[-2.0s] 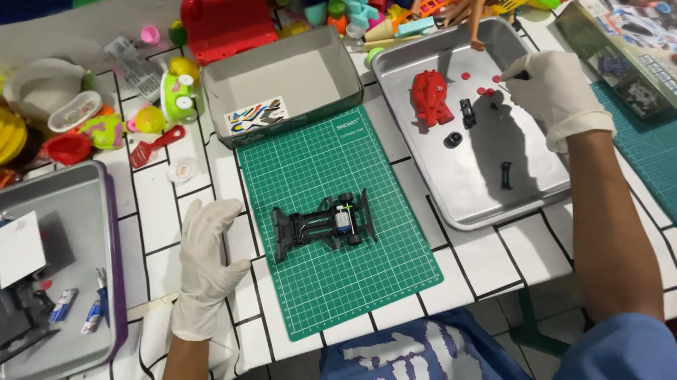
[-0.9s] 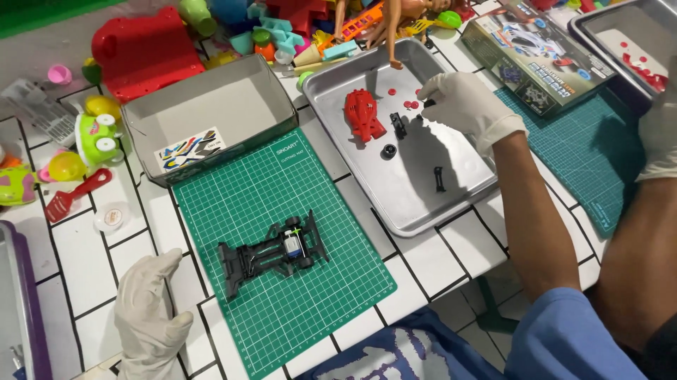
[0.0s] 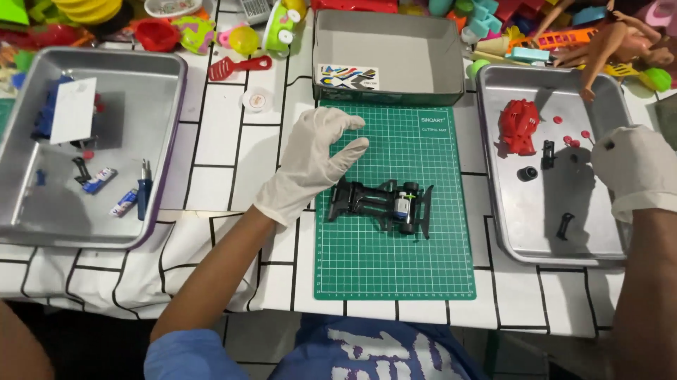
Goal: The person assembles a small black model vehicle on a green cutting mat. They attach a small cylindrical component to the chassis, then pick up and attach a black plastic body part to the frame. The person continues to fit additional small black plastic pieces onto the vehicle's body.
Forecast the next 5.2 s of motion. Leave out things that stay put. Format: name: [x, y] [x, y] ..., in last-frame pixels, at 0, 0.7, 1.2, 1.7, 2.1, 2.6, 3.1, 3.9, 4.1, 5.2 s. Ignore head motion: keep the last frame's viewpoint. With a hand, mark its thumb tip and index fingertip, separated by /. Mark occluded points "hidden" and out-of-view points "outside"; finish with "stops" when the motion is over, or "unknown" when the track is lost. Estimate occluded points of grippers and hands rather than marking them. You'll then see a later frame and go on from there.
black model car chassis: [379, 205] [379, 205] [379, 205] [379, 205] [379, 205] [379, 205] [402, 221] [399, 219] [397, 213] [386, 208]
small black cylindrical component: hidden hidden hidden hidden hidden [539, 145] [427, 188] hidden hidden hidden
black rectangular plastic cover: [548, 154] [548, 154] [555, 154] [559, 145] stops
black wheel: [609, 146] [599, 166] [589, 186] stops
left hand: [366, 143]/[363, 128] [373, 171]/[369, 151] [368, 170]/[369, 149] [368, 169]/[370, 149] [353, 152]/[347, 132] [360, 234]/[336, 179] [362, 190]/[370, 180] [369, 191]/[362, 181] [366, 187]/[367, 178] [374, 185]/[379, 164]
right hand: [612, 143]/[615, 149] [592, 176]/[600, 166] [557, 155]/[559, 141] [591, 158]/[582, 144] [591, 160]/[588, 154] [546, 144]/[543, 139] [432, 186]/[424, 179] [403, 195]/[401, 193] [399, 189]/[397, 182] [394, 185]/[410, 198]

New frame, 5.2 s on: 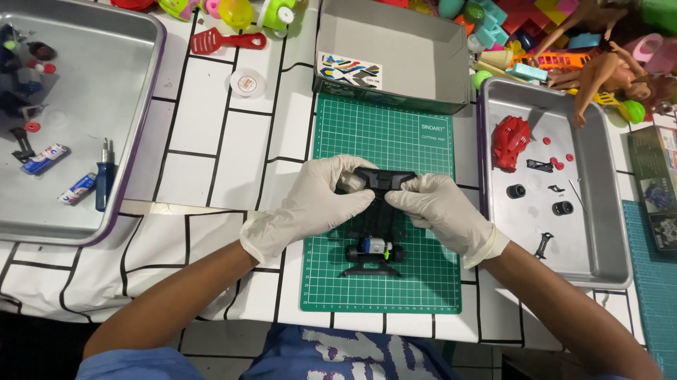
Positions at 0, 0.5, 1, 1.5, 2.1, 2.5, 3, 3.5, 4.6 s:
black model car chassis: [377, 220] [377, 219] [383, 207] [380, 206] [380, 206] [377, 206] [378, 210] [373, 207] [371, 213]
black rectangular plastic cover: [540, 166] [540, 166] [540, 166] [541, 164] [424, 183] [386, 175] [379, 177] hidden hidden
left hand: [367, 196]/[373, 173] [367, 192]/[376, 168] [363, 178]/[366, 165] [364, 181]/[356, 161] [374, 178]/[368, 163] [377, 178]/[371, 165] [377, 195]/[381, 169] [367, 182]/[367, 173] [370, 185]/[375, 179]
right hand: [386, 196]/[402, 211] [390, 191]/[382, 193] [609, 155]/[604, 146] [546, 171]/[545, 158] [421, 199]/[426, 179] [398, 192]/[399, 171] [395, 188]/[385, 177] [417, 172]/[418, 163] [389, 193]/[397, 190]

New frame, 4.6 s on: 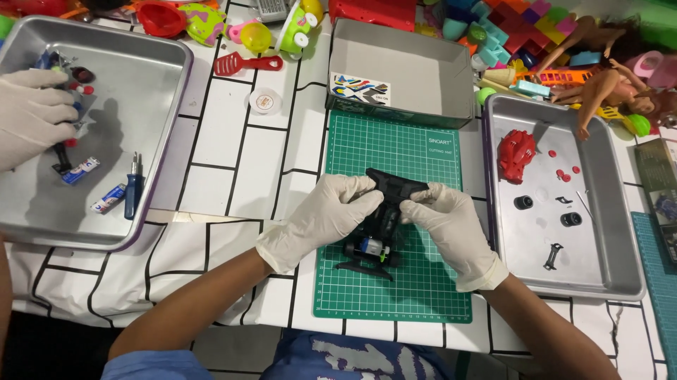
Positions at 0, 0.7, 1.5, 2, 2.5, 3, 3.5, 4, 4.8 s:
black model car chassis: [381, 223] [389, 220] [411, 229] [403, 226] [401, 223] [384, 206] [379, 214] [379, 217] [372, 214]
left hand: [380, 197]/[384, 191] [383, 203]/[384, 215] [401, 229]/[403, 207] [395, 216]/[402, 195] [399, 217]/[402, 198] [375, 187]/[373, 180] [372, 189]/[366, 188] [380, 186]/[381, 179] [372, 175]/[367, 183]
right hand: [398, 205]/[406, 202] [404, 205]/[411, 199] [396, 232]/[408, 212] [388, 227]/[401, 210] [399, 216]/[407, 205] [427, 187]/[447, 172] [389, 198]/[422, 163] [396, 194]/[408, 178] [393, 192]/[399, 177]

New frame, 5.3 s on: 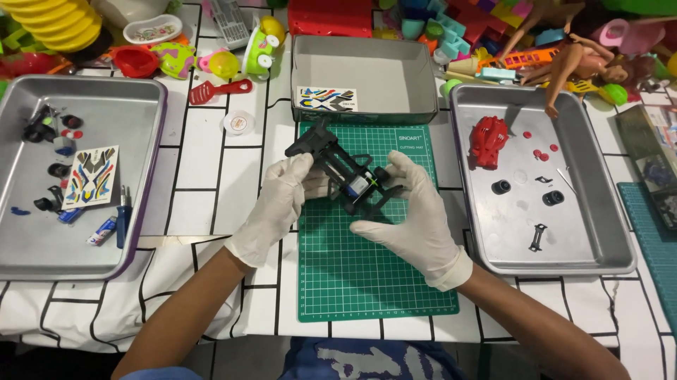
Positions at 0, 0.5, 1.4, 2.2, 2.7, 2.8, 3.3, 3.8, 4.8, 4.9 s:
black model car chassis: [344, 171] [354, 175] [361, 212] stops
thin metal axle: [565, 179] [565, 179] hidden hidden [520, 171] [519, 172] [516, 177] [473, 175] [348, 172] [344, 173]
black wheel: [500, 187] [500, 187] [500, 187] [500, 187] [500, 187] [500, 187] [506, 189] [372, 211] [337, 165] [336, 166]
left hand: [308, 160]/[305, 175] [301, 146]/[320, 146] [352, 242]/[359, 180] [354, 241]/[357, 180] [353, 237]/[356, 177] [353, 236]/[356, 177] [348, 226]/[352, 174] [400, 217]/[405, 206] [349, 168]/[346, 154] [348, 170]/[344, 156]
right hand: [352, 227]/[397, 156] [363, 221]/[393, 159] [578, 186]/[569, 190] [577, 184]/[570, 183] [529, 180]/[529, 172] [526, 181]/[525, 171] [505, 197]/[505, 177] [394, 214]/[388, 194] [365, 182]/[356, 170] [361, 184]/[352, 172]

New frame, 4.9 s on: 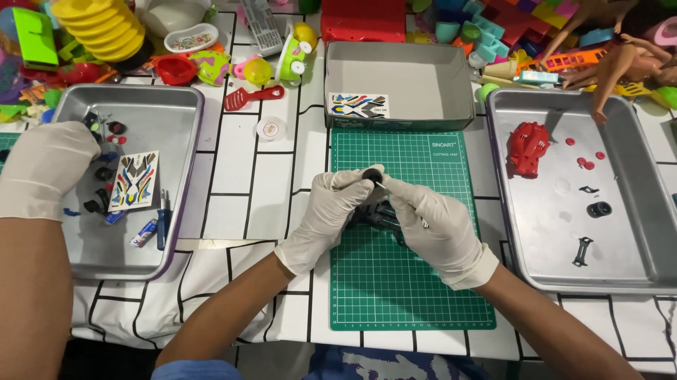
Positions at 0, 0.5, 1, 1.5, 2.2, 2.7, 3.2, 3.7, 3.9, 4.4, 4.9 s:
black model car chassis: [381, 215] [381, 215] [381, 215] [381, 215] [381, 215] [381, 215] [407, 233] [403, 241] [405, 244] [387, 278] [395, 276]
thin metal axle: [382, 186] [381, 191] [381, 195] [388, 201] [383, 201] [418, 225] [436, 203] [453, 182] [447, 202] [463, 224] [427, 239]
black wheel: [371, 176] [373, 182] [373, 185] [379, 195] [368, 179] [398, 218] [472, 158] [481, 165] [466, 189] [485, 215] [457, 239]
left hand: [383, 181]/[379, 166] [386, 185]/[384, 172] [390, 194]/[379, 173] [391, 198]/[375, 177] [371, 189]/[368, 167] [409, 224]/[398, 211] [395, 221]/[371, 197] [396, 212]/[397, 202] [397, 215]/[400, 203] [391, 240]/[399, 232] [399, 237]/[404, 225]
right hand: [398, 196]/[389, 184] [406, 200]/[393, 188] [416, 201]/[393, 183] [410, 208]/[385, 203] [427, 209]/[425, 171] [392, 232]/[394, 200] [463, 161]/[470, 145] [481, 169]/[485, 137] [467, 196]/[464, 176] [485, 221]/[472, 197] [456, 246]/[444, 225]

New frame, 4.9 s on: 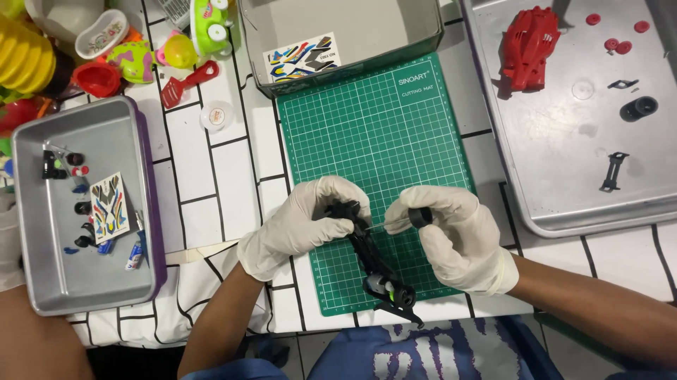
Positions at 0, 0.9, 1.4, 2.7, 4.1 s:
black model car chassis: [372, 259] [352, 209] [350, 227] [320, 254] [280, 253]
thin metal axle: [385, 224] [400, 163] hidden hidden hidden
black wheel: [420, 217] [416, 154] hidden hidden hidden
left hand: [358, 224]/[360, 210] [356, 195]/[354, 156] [395, 210]/[375, 152] [378, 243]/[374, 175] [345, 241]/[368, 189]
right hand: [420, 226]/[404, 202] [417, 159]/[413, 135] [418, 156]/[413, 146] [396, 178]/[400, 177] [364, 193]/[363, 191]

